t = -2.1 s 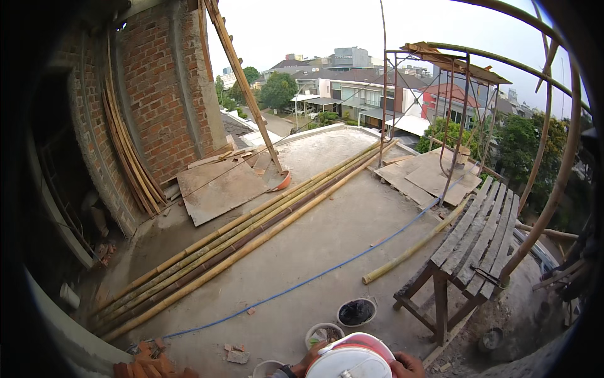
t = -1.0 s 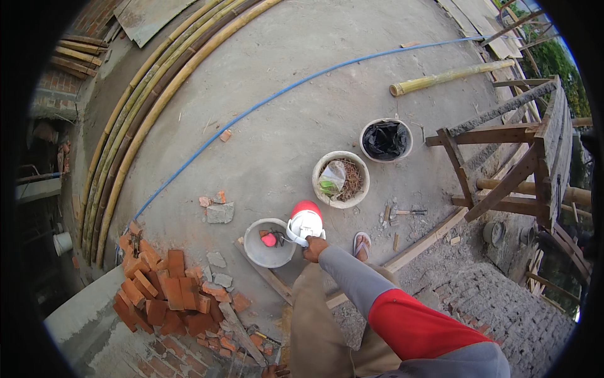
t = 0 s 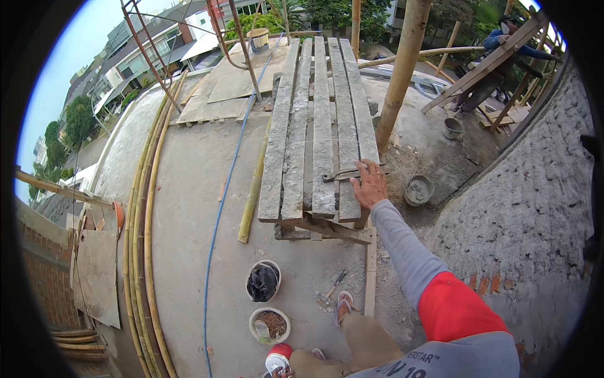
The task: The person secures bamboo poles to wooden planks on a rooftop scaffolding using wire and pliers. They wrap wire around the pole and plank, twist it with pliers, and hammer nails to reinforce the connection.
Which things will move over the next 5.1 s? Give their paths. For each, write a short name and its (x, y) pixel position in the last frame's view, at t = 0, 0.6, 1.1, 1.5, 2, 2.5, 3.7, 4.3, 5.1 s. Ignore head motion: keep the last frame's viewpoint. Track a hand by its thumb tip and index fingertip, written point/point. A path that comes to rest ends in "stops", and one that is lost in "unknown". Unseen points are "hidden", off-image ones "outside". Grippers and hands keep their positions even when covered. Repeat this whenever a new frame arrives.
metal pliers: (347, 174) (342, 161) (363, 157) (449, 165) (480, 151) (470, 102) hidden (430, 56) (435, 52)
length of tie wire: (321, 141) (334, 143) (345, 145) (416, 116) (447, 104) (438, 62) hidden (404, 21) (405, 19)
left hand: (284, 374)/(281, 368) (258, 297)/(259, 294) (310, 180)/(311, 180) (430, 132)/(427, 136) (465, 103)/(466, 110) (421, 55)/(425, 60) (399, 17)/(401, 19) (387, 12)/(389, 14) (390, 13)/(392, 14)
right hand: (353, 181)/(358, 165) (346, 170)/(348, 143) (374, 162)/(374, 159) (447, 162)/(443, 167) (476, 147)/(475, 159) (467, 98)/(468, 110) (439, 63)/(439, 67) (427, 53)/(428, 59) (431, 50)/(432, 54)

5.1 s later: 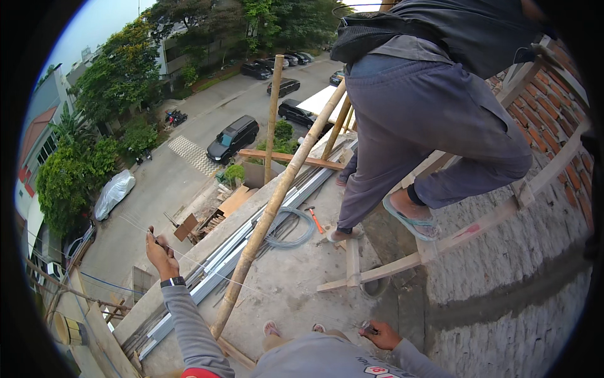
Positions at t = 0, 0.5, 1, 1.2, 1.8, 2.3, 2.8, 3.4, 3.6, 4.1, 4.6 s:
metal pliers: (368, 328) (361, 332) (353, 335) (349, 342) (356, 334) (357, 254) (335, 183) (392, 160) (391, 166) (387, 168) (388, 173)
length of tie wire: (208, 271) (134, 201) (120, 196) (149, 229) (194, 234) (233, 212) (235, 166) (374, 111) (372, 123) (371, 131) (382, 147)
left hand: (146, 234)/(150, 226) (145, 214)/(149, 208) (132, 204)/(137, 197) (131, 203)/(136, 198) (148, 188)/(153, 186) (203, 203)/(213, 199) (203, 166)/(211, 163) (248, 188)/(248, 191) (201, 151)/(193, 148) (253, 175)/(252, 177) (300, 196)/(295, 198)
right hand: (359, 333)/(360, 332) (344, 339)/(342, 333) (344, 341)/(343, 341) (341, 346)/(339, 342) (350, 337)/(347, 335) (351, 254)/(350, 252) (324, 180)/(322, 187) (386, 153)/(385, 159) (386, 158)/(385, 163) (385, 161)/(383, 165) (383, 168)/(384, 175)

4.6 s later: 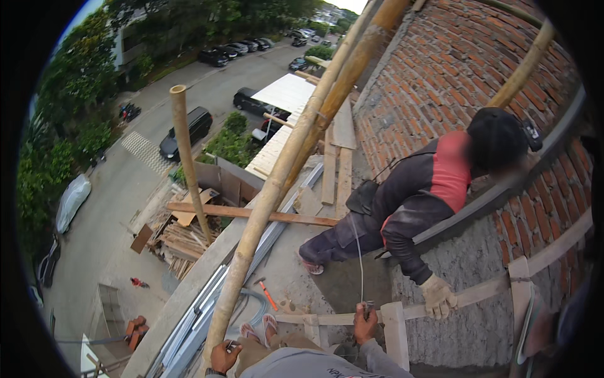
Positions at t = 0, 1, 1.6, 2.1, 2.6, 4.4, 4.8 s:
metal pliers: (365, 310) hidden (320, 325) (321, 341) (335, 339) (315, 273) (289, 257)
length of tie wire: (361, 260) hidden hidden hidden (321, 322) hidden (272, 229)
left hand: (242, 348)/(237, 345) (233, 309)/(226, 301) (223, 313)/(225, 312) (230, 315)/(212, 306) (222, 312)/(210, 307) (284, 267)/(280, 276) (271, 226)/(273, 229)

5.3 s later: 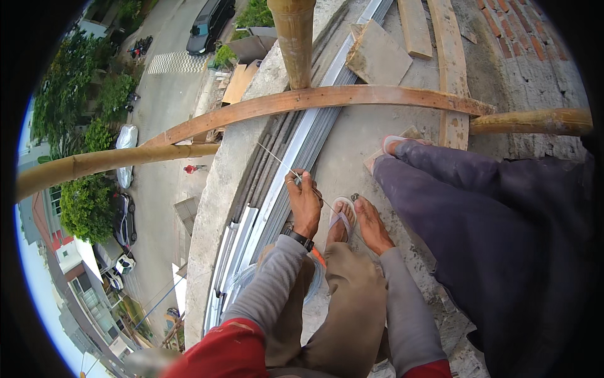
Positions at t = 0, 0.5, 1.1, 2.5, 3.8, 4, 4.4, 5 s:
metal pliers: (356, 199) (373, 201) stops
length of tie wire: (307, 188) (314, 175) (382, 92) (379, 178) (384, 188) (385, 190) (373, 190) (376, 198)
left hand: (305, 172)/(306, 171) (341, 191)/(319, 210) (394, 106)/(385, 99) (377, 199)/(378, 193) (358, 203)/(360, 196) (383, 230)/(389, 215) (342, 202)/(335, 191) (366, 232)/(369, 223)
right hand: (355, 206)/(364, 197) (405, 232)/(397, 229) (429, 251)/(422, 248) (383, 196)/(378, 189) (386, 194)/(378, 188) (378, 191)/(364, 187) (402, 202)/(386, 192) (387, 197)/(376, 195)

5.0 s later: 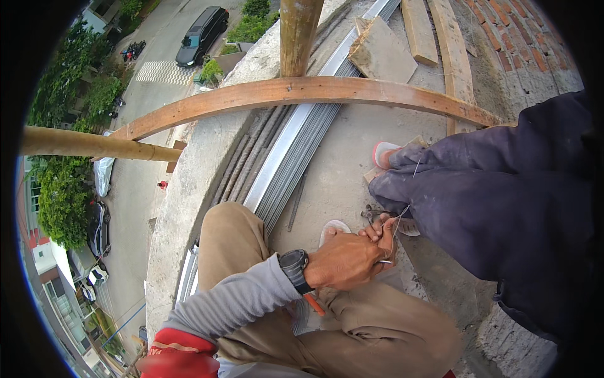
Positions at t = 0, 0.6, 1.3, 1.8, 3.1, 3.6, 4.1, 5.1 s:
steel nail: hidden (330, 231) (320, 205) (313, 188) hidden hidden (285, 258) (303, 191)
left hand: (377, 263)/(380, 252) (345, 236)/(334, 232) (369, 210)/(371, 213) (326, 192)/(318, 187) (212, 242)/(205, 237) (170, 224)/(174, 219) (290, 264)/(284, 256) (321, 203)/(317, 194)
right hand: (394, 218)/(381, 216) (380, 250)/(357, 256) (416, 251)/(402, 258) (401, 245)/(393, 244) (310, 281)/(306, 272) (336, 304)/(336, 297) (305, 372)/(306, 338) (394, 234)/(384, 237)

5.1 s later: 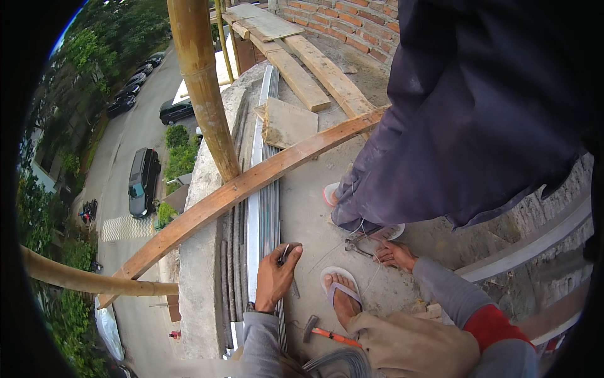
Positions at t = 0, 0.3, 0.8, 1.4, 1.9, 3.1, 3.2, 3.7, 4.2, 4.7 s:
length of tie wire: (360, 230) (360, 232) (352, 226) (354, 222) (290, 219) (219, 206) (207, 226) (278, 189) (317, 131) (303, 120)
steel nail: (284, 253) (333, 257) hidden hidden (255, 242) hidden hidden (218, 311) (312, 248) (304, 246)
left hand: (301, 252)/(297, 251) (345, 259)/(347, 252) (370, 285)/(358, 280) (381, 283)/(379, 279) (269, 232)/(272, 235) (137, 318)/(140, 317) (141, 336)/(142, 333) (234, 304)/(232, 298) (312, 253)/(308, 245) (261, 228)/(267, 230)
right hand: (383, 247)/(377, 255) (360, 249)/(350, 253) (358, 248)/(356, 247) (341, 251)/(357, 250) (374, 257)/(374, 246) (234, 253)/(226, 229) (230, 250)/(230, 243) (310, 185)/(303, 183) (329, 134)/(325, 139) (337, 127)/(334, 127)

